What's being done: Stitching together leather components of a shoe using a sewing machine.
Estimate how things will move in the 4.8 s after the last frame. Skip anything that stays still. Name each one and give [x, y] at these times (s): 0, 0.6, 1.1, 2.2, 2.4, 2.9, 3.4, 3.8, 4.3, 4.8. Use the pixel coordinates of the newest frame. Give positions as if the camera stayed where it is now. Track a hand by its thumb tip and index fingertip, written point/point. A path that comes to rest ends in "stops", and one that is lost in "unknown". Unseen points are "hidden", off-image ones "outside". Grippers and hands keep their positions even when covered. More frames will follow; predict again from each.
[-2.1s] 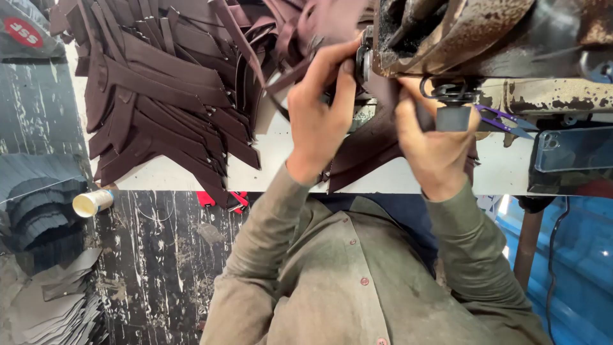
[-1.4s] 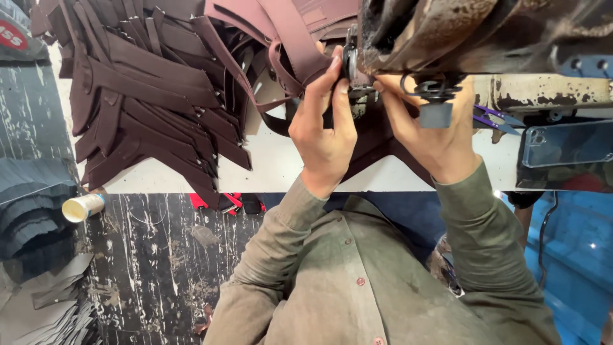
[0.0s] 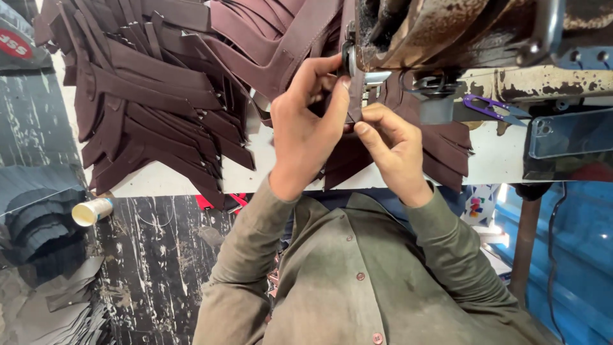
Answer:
maroon leather sandal strap piece: [330, 62] [346, 116] [358, 29] [270, 35] stops
maroon leather sandal strap piece: [402, 120] [402, 120] [402, 120] [395, 125] [385, 144] [358, 158] [353, 126] [360, 96] [357, 76] [340, 88]
left hand: [346, 85]/[339, 61] [345, 114]/[329, 72] [344, 61]/[356, 21] [347, 136]/[337, 119] [316, 119]/[311, 98] [348, 104]/[338, 65] [337, 106]/[335, 71] [338, 86]/[336, 59] [330, 88]/[335, 55] [332, 89]/[332, 58]
right hand: [359, 128]/[353, 122] [374, 125]/[377, 123] [372, 109]/[375, 105] [404, 139]/[415, 111] [390, 157]/[403, 137] [347, 171]/[365, 143] [357, 145]/[368, 105] [364, 118]/[377, 78] [381, 92]/[405, 68] [347, 131]/[360, 87]

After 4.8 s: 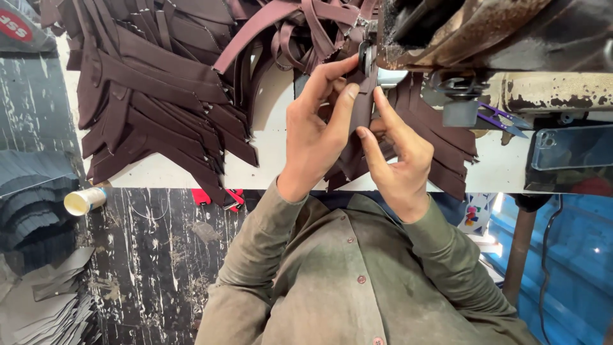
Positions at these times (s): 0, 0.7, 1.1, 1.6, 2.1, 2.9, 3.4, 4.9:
maroon leather sandal strap piece: [362, 88] [371, 76] [369, 73] [351, 40] [340, 43] [351, 72] [372, 100] [345, 43]
left hand: [353, 88]/[355, 56] [357, 59]/[363, 41] [356, 49]/[364, 29] [363, 72]/[362, 50] [305, 80]/[312, 63] [367, 86]/[369, 48] [363, 88]/[357, 56] [367, 89]/[359, 80]
right hand: [362, 132]/[380, 89] [376, 108]/[386, 68] [375, 109]/[382, 71] [415, 86]/[411, 75] [414, 87]/[411, 72] [371, 132]/[364, 122] [385, 125]/[383, 123] [375, 102]/[376, 97]

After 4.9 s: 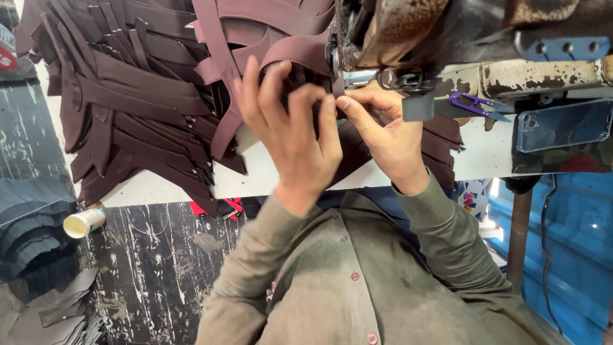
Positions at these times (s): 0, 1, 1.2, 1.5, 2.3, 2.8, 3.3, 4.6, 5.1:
maroon leather sandal strap piece: [302, 53] [268, 49] [272, 34] [285, 40] [284, 35] [284, 35] hidden hidden hidden
maroon leather sandal strap piece: [383, 134] [360, 118] [368, 130] [373, 129] [341, 158] [334, 131] [338, 103] [331, 85] [336, 76]
left hand: [330, 94]/[319, 86] [291, 110]/[270, 92] [299, 77]/[289, 74] [297, 69]/[289, 53] [333, 96]/[322, 57] [325, 120]/[320, 82] [325, 105]/[325, 79] [326, 87]/[320, 59] [322, 65]/[322, 51]
right hand: [343, 105]/[343, 100] [374, 122]/[383, 92] [377, 164]/[392, 107] [386, 150]/[395, 119] [341, 172]/[354, 142] [343, 154]/[352, 115] [352, 128]/[359, 89] [345, 124]/[353, 81] [353, 106]/[354, 67]

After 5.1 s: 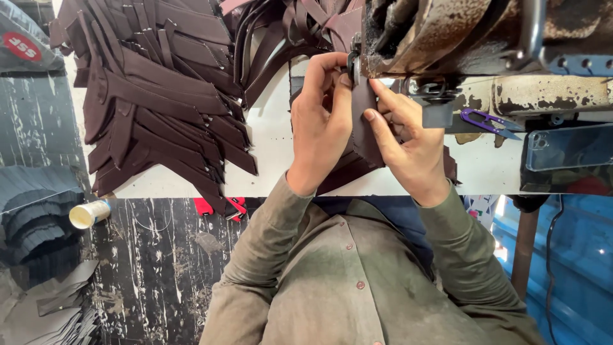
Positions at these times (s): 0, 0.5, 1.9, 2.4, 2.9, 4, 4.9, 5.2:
maroon leather sandal strap piece: [361, 88] [357, 81] [341, 44] [351, 77] [356, 103] [343, 44] [332, 42] [337, 33]
left hand: [344, 75]/[345, 62] [342, 62]/[349, 45] [339, 65]/[349, 44] [356, 96]/[348, 71] [351, 96]/[344, 67] [341, 73]/[352, 37] [353, 124]/[347, 119] [356, 136]/[347, 105]
right hand: [370, 116]/[375, 80] [360, 118]/[369, 84] [365, 132]/[366, 132] [368, 135]/[362, 135] [372, 138]/[371, 133] [365, 119]/[364, 119] [361, 115]/[357, 109] [362, 112]/[360, 103]

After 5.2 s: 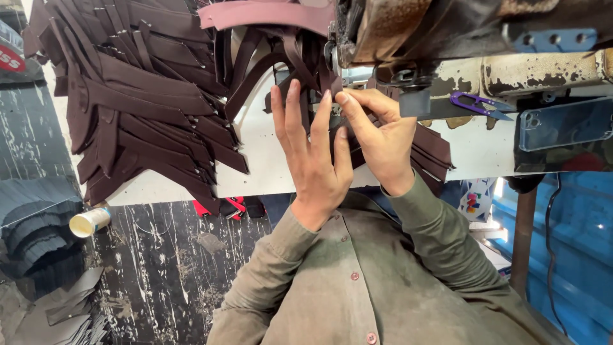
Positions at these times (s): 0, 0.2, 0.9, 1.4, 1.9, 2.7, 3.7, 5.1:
maroon leather sandal strap piece: [378, 134] [378, 134] [389, 137] [384, 145] [376, 151] [336, 163] [331, 118] [325, 83]
left hand: [339, 127]/[327, 96] [341, 120]/[329, 83] [353, 137]/[352, 132] [363, 160]/[360, 149] [358, 173]/[356, 143] [330, 117]/[315, 76] [317, 105]/[315, 64] [317, 81]/[311, 54]
right hand: [345, 102]/[341, 93] [347, 98]/[340, 91] [389, 166]/[402, 129] [388, 161]/[396, 133] [381, 164]/[390, 134] [347, 158]/[341, 149] [339, 141]/[346, 101] [336, 125]/[345, 81]

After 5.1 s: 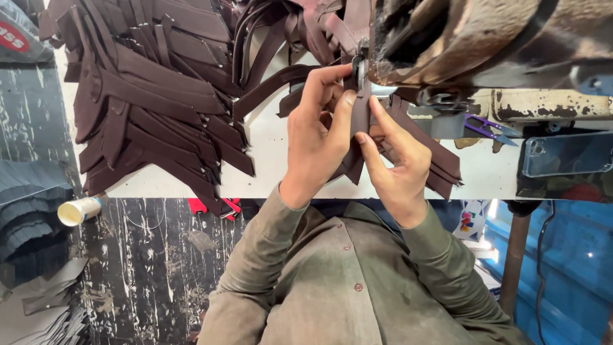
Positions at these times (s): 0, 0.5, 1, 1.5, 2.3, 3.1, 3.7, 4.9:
maroon leather sandal strap piece: [360, 98] [362, 89] [362, 90] [346, 48] [347, 47] [352, 40] [361, 112] [340, 35]
left hand: [351, 95]/[348, 68] [349, 73]/[353, 60] [346, 73]/[352, 58] [358, 84]/[360, 68] [352, 72]/[352, 59] [343, 57]/[365, 32] [354, 114]/[346, 75] [368, 135]/[356, 93]
right hand: [361, 138]/[376, 97] [366, 121]/[378, 84] [369, 115]/[376, 81] [392, 107]/[393, 88] [402, 92]/[401, 86] [397, 102]/[403, 92] [380, 130]/[381, 128] [376, 119]/[372, 113]

